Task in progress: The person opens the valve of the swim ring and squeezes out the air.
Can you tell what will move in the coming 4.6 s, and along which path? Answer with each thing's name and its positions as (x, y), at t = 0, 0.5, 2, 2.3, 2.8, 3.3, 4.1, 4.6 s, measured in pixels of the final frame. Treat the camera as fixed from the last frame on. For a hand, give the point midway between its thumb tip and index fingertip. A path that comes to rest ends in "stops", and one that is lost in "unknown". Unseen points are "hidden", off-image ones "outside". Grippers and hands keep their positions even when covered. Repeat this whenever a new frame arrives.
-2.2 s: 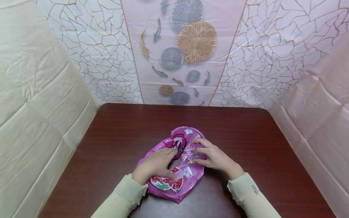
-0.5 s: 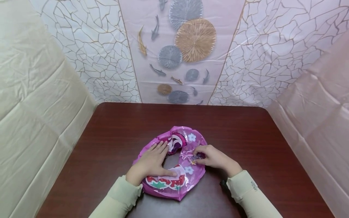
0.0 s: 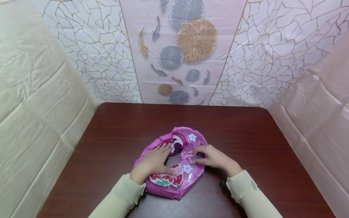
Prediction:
left hand: (178, 159) (179, 159) (180, 160) (183, 156) (186, 159) (186, 160) unknown

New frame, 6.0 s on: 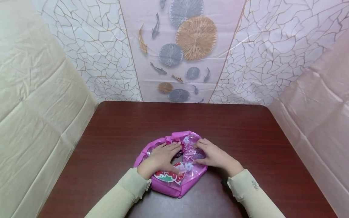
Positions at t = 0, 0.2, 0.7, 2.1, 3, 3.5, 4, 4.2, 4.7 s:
left hand: (185, 159) (185, 158) (185, 160) (174, 165) (180, 152) (187, 158) stops

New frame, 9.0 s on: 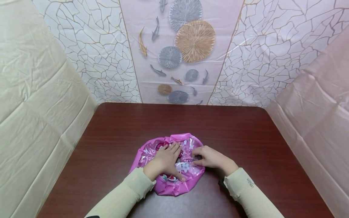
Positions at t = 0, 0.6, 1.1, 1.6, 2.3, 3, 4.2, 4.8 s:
right hand: (196, 161) (196, 162) (196, 156) (204, 144) (204, 144) (205, 144) (207, 137) (208, 136)

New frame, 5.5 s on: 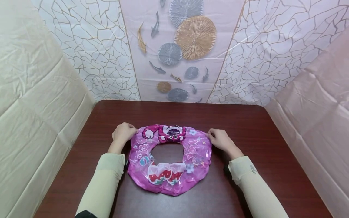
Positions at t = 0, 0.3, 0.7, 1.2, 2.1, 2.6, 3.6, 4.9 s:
pink inflatable swim ring: (170, 157) (170, 157) (170, 157) (170, 156) (170, 156) (169, 153) (170, 150) (172, 148)
left hand: (141, 130) (141, 131) (142, 131) (140, 132) (135, 156) (131, 153) (127, 150) (134, 167)
right hand: (210, 135) (210, 135) (210, 135) (212, 135) (215, 151) (217, 147) (219, 143) (217, 158)

